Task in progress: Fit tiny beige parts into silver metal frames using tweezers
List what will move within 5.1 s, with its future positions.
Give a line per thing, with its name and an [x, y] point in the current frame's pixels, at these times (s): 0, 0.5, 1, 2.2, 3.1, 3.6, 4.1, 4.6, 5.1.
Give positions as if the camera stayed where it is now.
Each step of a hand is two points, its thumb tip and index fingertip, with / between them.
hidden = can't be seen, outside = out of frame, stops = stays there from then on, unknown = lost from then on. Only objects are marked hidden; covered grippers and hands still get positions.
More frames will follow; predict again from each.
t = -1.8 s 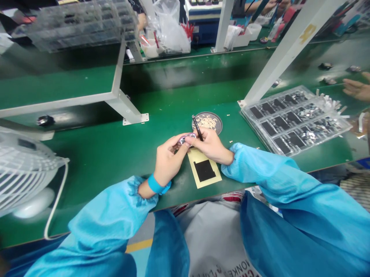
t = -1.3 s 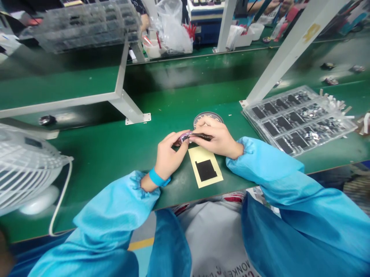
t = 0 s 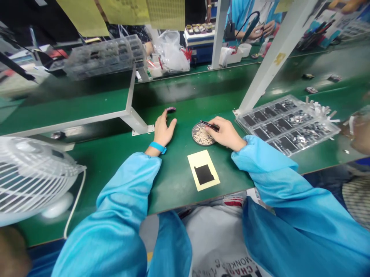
black tweezers: [210, 125] [206, 135] [206, 141] [206, 141] [227, 118] [215, 130] [217, 135] [214, 132] [206, 147]
small silver-pink metal frame: [171, 110] [153, 116] stops
small silver-pink metal frame: hidden hidden hidden hidden hidden hidden [236, 95] [192, 115] [185, 152]
left hand: [174, 119]/[169, 113] [178, 127]/[178, 129] [178, 125]/[178, 133] [180, 128]/[181, 130] [178, 127]/[176, 124] [231, 98]/[231, 95] [232, 100]/[231, 98] [194, 122]/[193, 111] [189, 146]/[191, 145]
right hand: [206, 128]/[207, 128] [200, 138]/[201, 137] [199, 141]/[204, 142] [195, 146]/[201, 144] [250, 103]/[236, 133] [209, 123]/[211, 131] [214, 122]/[213, 130] [208, 129]/[206, 136] [199, 155]/[201, 152]

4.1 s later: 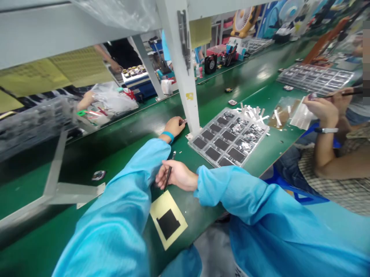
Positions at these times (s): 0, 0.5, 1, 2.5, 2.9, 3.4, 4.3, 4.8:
black tweezers: [168, 177] [157, 182] [158, 197] [157, 199] [160, 201] [159, 202] [159, 196] [177, 162]
small silver-pink metal frame: [184, 122] [141, 162] [139, 211] [147, 217] [148, 216] [148, 217] [147, 211] [146, 207]
left hand: [183, 127]/[182, 125] [145, 169]/[142, 157] [140, 203]/[146, 197] [148, 215]/[153, 206] [148, 215]/[153, 205] [148, 215]/[153, 203] [150, 213]/[154, 201] [151, 207]/[153, 195]
right hand: [163, 162]/[159, 177] [147, 184]/[152, 187] [150, 211]/[156, 203] [152, 211]/[148, 209] [154, 212]/[148, 214] [153, 213]/[146, 214] [151, 207]/[149, 205] [171, 158]/[171, 164]

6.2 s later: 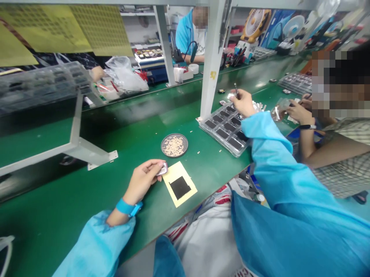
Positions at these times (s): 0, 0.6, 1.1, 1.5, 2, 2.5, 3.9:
black tweezers: [236, 91] [175, 144] [173, 149] [173, 149] [172, 149] [173, 149] [168, 151]
small silver-pink metal frame: [161, 168] [158, 161] [160, 159] [161, 159] [163, 160] stops
small black screen module with circuit board: [232, 97] [161, 156] [161, 162] stops
left hand: [165, 163]/[166, 163] [149, 157]/[156, 156] [160, 164]/[156, 154] [164, 168]/[157, 153] [165, 167]/[158, 153] [164, 166]/[159, 154] [165, 164]/[165, 158]
right hand: [230, 99]/[231, 93] [164, 156]/[165, 153] [164, 164]/[165, 159] [162, 161]/[167, 164] [162, 161]/[168, 164] [162, 160]/[168, 164] [155, 165]/[167, 161]

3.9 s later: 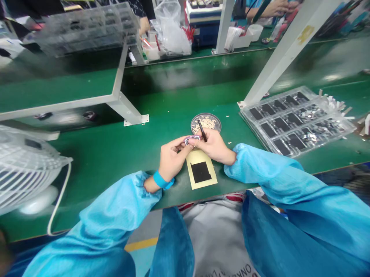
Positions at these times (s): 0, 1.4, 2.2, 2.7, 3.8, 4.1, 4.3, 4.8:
black tweezers: [202, 131] [202, 139] [214, 121] [206, 139] [205, 140] [205, 140] [206, 141] [206, 143]
small silver-pink metal frame: [192, 140] [190, 141] [176, 123] [146, 99] stops
small black screen module with circuit board: [193, 141] [190, 142] [175, 124] hidden hidden hidden hidden hidden
left hand: [194, 144]/[194, 137] [190, 145]/[194, 139] [175, 124]/[172, 117] [177, 134]/[176, 123] stops
right hand: [185, 142]/[196, 140] [196, 142]/[194, 139] [210, 124]/[207, 122] [199, 141]/[198, 142] [196, 142]/[197, 147] [196, 142]/[201, 148] [197, 144]/[200, 148] [198, 145]/[198, 149]

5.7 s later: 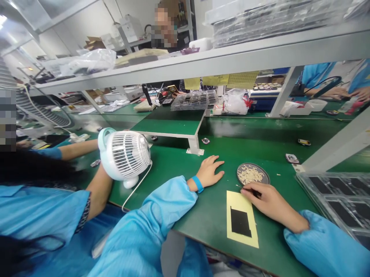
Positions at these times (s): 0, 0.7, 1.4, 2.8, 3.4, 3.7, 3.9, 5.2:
black tweezers: [252, 192] [254, 188] [252, 189] [260, 187] [260, 183] [267, 179] [254, 189] [263, 184]
small silver-pink metal frame: [292, 158] [292, 158] [292, 158] [267, 154] [242, 145] [225, 158] [222, 174] [231, 188]
left hand: [223, 172]/[224, 162] [224, 173]/[225, 163] [224, 174]/[225, 163] [276, 157]/[272, 149] [252, 151]/[251, 142] [234, 161]/[234, 153] [232, 177]/[233, 168] [237, 186]/[238, 181]
right hand: [243, 191]/[242, 193] [245, 189]/[247, 188] [242, 189]/[242, 190] [251, 183]/[252, 186] [254, 183]/[265, 193] [261, 177]/[257, 180] [246, 192]/[246, 191] [254, 188]/[255, 186]

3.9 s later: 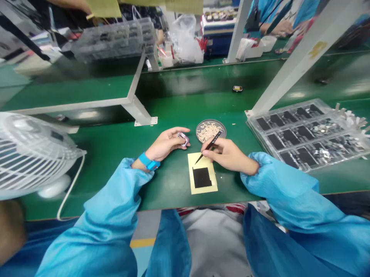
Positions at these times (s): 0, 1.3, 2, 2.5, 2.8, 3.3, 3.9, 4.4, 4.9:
black tweezers: [209, 147] [215, 141] [220, 143] [219, 145] [219, 144] [219, 144] [216, 137] [278, 116] [344, 112]
small silver-pink metal frame: [184, 140] [192, 151] [191, 148] [192, 149] [192, 149] [191, 148] [190, 146] [185, 140] [192, 149]
left hand: [188, 141]/[189, 132] [194, 149]/[196, 143] [195, 147]/[191, 142] [195, 147]/[191, 142] [195, 147]/[191, 142] [191, 146]/[192, 141] [195, 146]/[191, 139] [191, 139]/[189, 135] [197, 143]/[195, 145]
right hand: [201, 154]/[202, 151] [207, 147]/[209, 145] [208, 148]/[206, 144] [207, 149]/[204, 145] [206, 149]/[203, 145] [206, 150]/[203, 146] [205, 145]/[206, 144] [266, 121]/[265, 126] [320, 121]/[331, 124]

